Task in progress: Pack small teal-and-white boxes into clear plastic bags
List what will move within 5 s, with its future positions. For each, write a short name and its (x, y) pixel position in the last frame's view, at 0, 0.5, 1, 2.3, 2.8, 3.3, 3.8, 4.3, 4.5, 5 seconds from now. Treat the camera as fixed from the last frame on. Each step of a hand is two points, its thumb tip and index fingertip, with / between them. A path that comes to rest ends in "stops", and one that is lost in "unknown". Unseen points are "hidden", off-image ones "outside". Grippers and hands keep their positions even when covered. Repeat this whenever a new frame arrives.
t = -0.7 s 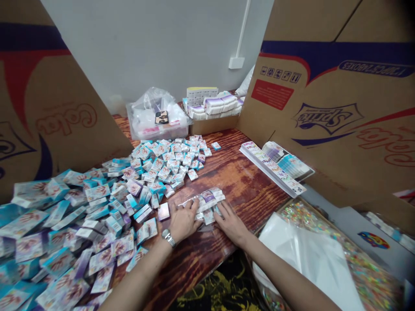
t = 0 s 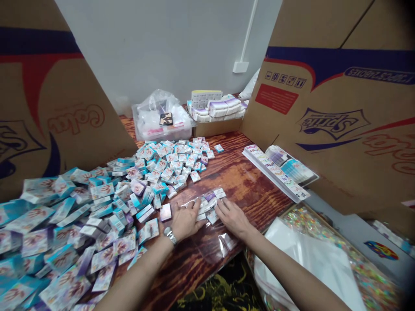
left hand: (205, 220)/(201, 200) (206, 216)/(201, 198) (205, 215)/(200, 195) (206, 209)/(209, 192) (206, 224)/(201, 196) (209, 227)/(206, 198) (204, 221)/(203, 198) (204, 221)/(204, 197) (205, 223)/(202, 195) (200, 192)/(200, 183)
right hand: (220, 213)/(215, 207) (222, 208)/(215, 201) (219, 208)/(214, 203) (212, 204)/(210, 196) (212, 216)/(207, 207) (213, 211)/(209, 200) (210, 212)/(204, 206) (208, 210)/(204, 204) (205, 209)/(204, 203) (210, 206)/(206, 200)

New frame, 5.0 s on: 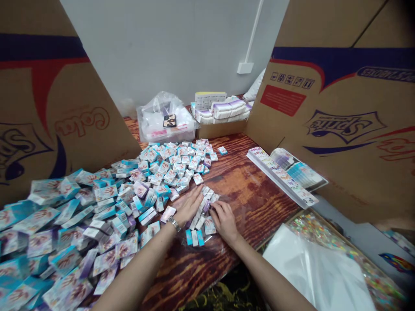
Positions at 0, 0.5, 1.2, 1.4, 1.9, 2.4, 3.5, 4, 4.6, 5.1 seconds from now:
clear plastic bag of small boxes: (204, 219) (202, 218) (202, 222) (201, 221) (200, 221) (199, 222) (199, 222) (197, 222) (196, 223) (198, 233)
left hand: (203, 196)/(203, 186) (206, 197)/(205, 184) (208, 200)/(207, 187) (208, 200)/(208, 188) (209, 200)/(208, 189) (208, 201)/(209, 190) (202, 195)/(199, 183) (184, 230)/(184, 215) (215, 258)/(217, 247) (213, 274)/(216, 271)
right hand: (213, 210)/(209, 204) (205, 206)/(207, 196) (213, 227)/(209, 218) (212, 231)/(204, 223) (209, 222)/(203, 214) (206, 222)/(199, 216) (202, 224)/(198, 216) (202, 222)/(199, 217) (201, 224)/(195, 216) (216, 232)/(211, 233)

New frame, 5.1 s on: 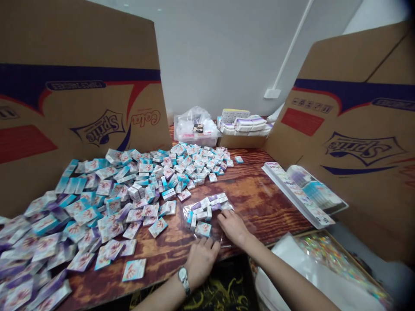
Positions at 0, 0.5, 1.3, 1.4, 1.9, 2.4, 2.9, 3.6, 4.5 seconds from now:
left hand: (214, 251)/(217, 250) (213, 254)/(217, 253) (208, 270)/(219, 262) (200, 263)/(209, 257) (183, 216)/(180, 216) (187, 212)/(185, 219) (201, 249)/(201, 235) (209, 253)/(211, 256) (193, 261)/(199, 264)
right hand: (222, 220)/(218, 220) (218, 214)/(214, 209) (211, 222)/(210, 217) (209, 229)/(210, 226) (203, 231)/(198, 226) (196, 224)/(187, 217) (195, 221)/(187, 215) (191, 212)/(183, 206) (195, 226)/(187, 213)

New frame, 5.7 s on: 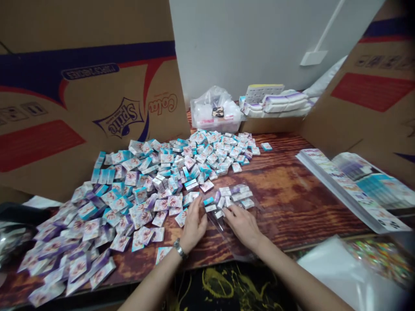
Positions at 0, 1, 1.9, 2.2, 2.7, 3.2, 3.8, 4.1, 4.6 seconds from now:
left hand: (206, 214)/(204, 196) (214, 213)/(214, 196) (222, 188)/(224, 183) (223, 189)/(225, 188) (215, 214)/(210, 194) (235, 241)/(239, 232) (229, 243)/(227, 243) (227, 237)/(227, 236) (220, 235)/(223, 233)
right hand: (229, 216)/(224, 211) (231, 217)/(224, 210) (229, 209)/(223, 197) (225, 212)/(221, 197) (224, 210)/(218, 195) (223, 209)/(216, 194) (224, 200)/(218, 193) (232, 210)/(226, 206) (238, 226)/(232, 221)

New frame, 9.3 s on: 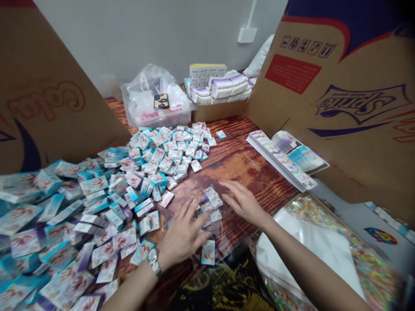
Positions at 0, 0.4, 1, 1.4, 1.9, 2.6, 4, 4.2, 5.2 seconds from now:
left hand: (209, 235)/(212, 213) (205, 226)/(220, 209) (209, 189)/(210, 184) (212, 188)/(212, 187) (212, 190)/(213, 186) (214, 198)/(216, 185) (214, 199)/(218, 187) (213, 205)/(217, 186) (214, 205)/(215, 186)
right hand: (225, 198)/(219, 188) (222, 249)/(214, 245) (224, 224)/(213, 207) (214, 217)/(208, 200) (213, 215)/(210, 198) (219, 213)/(215, 197) (220, 210)/(215, 203) (219, 207)/(217, 207) (221, 221)/(218, 212)

